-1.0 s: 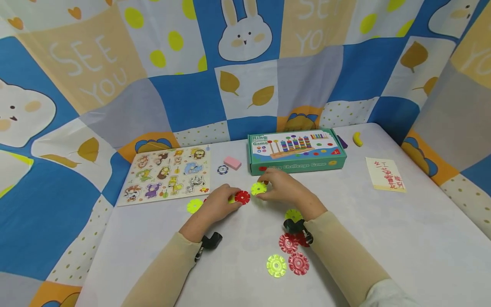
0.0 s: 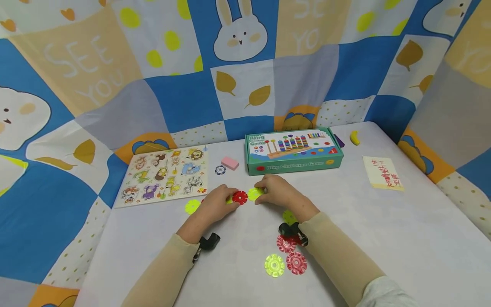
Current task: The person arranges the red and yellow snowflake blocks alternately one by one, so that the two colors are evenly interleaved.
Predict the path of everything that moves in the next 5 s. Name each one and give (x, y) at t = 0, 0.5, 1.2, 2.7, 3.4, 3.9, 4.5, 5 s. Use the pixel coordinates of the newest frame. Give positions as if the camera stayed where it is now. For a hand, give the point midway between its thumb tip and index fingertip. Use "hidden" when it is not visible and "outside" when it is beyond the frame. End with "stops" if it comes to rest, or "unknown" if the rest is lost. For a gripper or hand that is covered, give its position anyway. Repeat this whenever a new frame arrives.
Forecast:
red snowflake block: (300, 239) (300, 239) (300, 239) (300, 239) (300, 239) (302, 236) (301, 237) (305, 227)
left hand: (240, 199) (240, 199) (255, 195) stops
right hand: (255, 196) (258, 196) (258, 195) (283, 222) (306, 239) (302, 239) (299, 241) (304, 233)

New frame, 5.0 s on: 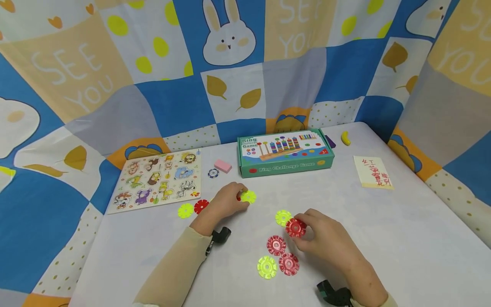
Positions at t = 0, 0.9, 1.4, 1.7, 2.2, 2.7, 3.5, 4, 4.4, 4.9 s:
red snowflake block: (295, 228) (276, 182) (268, 175) (266, 179) (265, 191) (264, 194) stops
left hand: (249, 199) (249, 199) (249, 198) (249, 199) (249, 199) (249, 199) (253, 192) (262, 193) (265, 197) (265, 197)
right hand: (295, 233) (276, 187) (268, 178) (264, 182) (265, 193) (263, 196) (266, 195) (268, 195) (269, 195) (271, 192)

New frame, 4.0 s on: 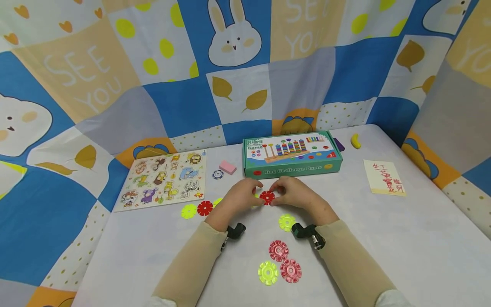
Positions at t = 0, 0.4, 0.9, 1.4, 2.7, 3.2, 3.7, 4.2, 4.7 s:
right hand: (271, 198) (273, 198) (275, 195) (284, 205) (286, 224) (289, 226) (289, 227) (288, 226) (287, 224)

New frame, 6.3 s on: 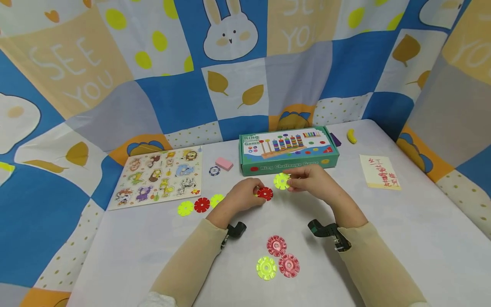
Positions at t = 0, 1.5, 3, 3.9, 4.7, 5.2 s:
yellow snowflake block: (282, 181) (280, 191) stops
left hand: (266, 195) (266, 196) (283, 193) stops
right hand: (286, 178) (283, 190) (284, 191) (286, 217) (276, 248) (274, 251)

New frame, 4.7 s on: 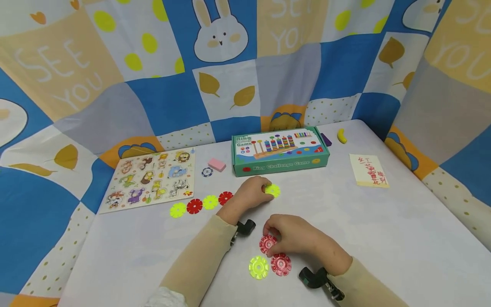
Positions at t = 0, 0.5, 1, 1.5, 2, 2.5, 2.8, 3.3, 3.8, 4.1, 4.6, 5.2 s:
red snowflake block: (269, 245) (269, 245) (269, 246) (269, 234) (278, 205) (286, 177) (287, 179) (289, 186) stops
left hand: (273, 192) (274, 192) (273, 191) (274, 192) (274, 193) (274, 192) (274, 192) (274, 192) (274, 192) (279, 190) (290, 189) (289, 188)
right hand: (268, 247) (266, 250) (267, 252) (268, 240) (276, 211) (284, 180) (285, 183) (287, 189) (285, 189) (286, 187) (293, 183) (290, 191)

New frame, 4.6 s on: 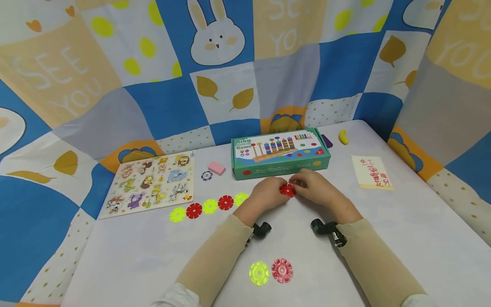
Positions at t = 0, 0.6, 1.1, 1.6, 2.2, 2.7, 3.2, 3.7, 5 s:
yellow snowflake block: (259, 274) (259, 274) (259, 274) (259, 273) (254, 277) (258, 266) (275, 198) (298, 169) (301, 186)
right hand: (293, 186) (290, 195) (266, 254) (257, 279) (253, 281) (257, 271) (274, 202) (297, 170) (303, 187)

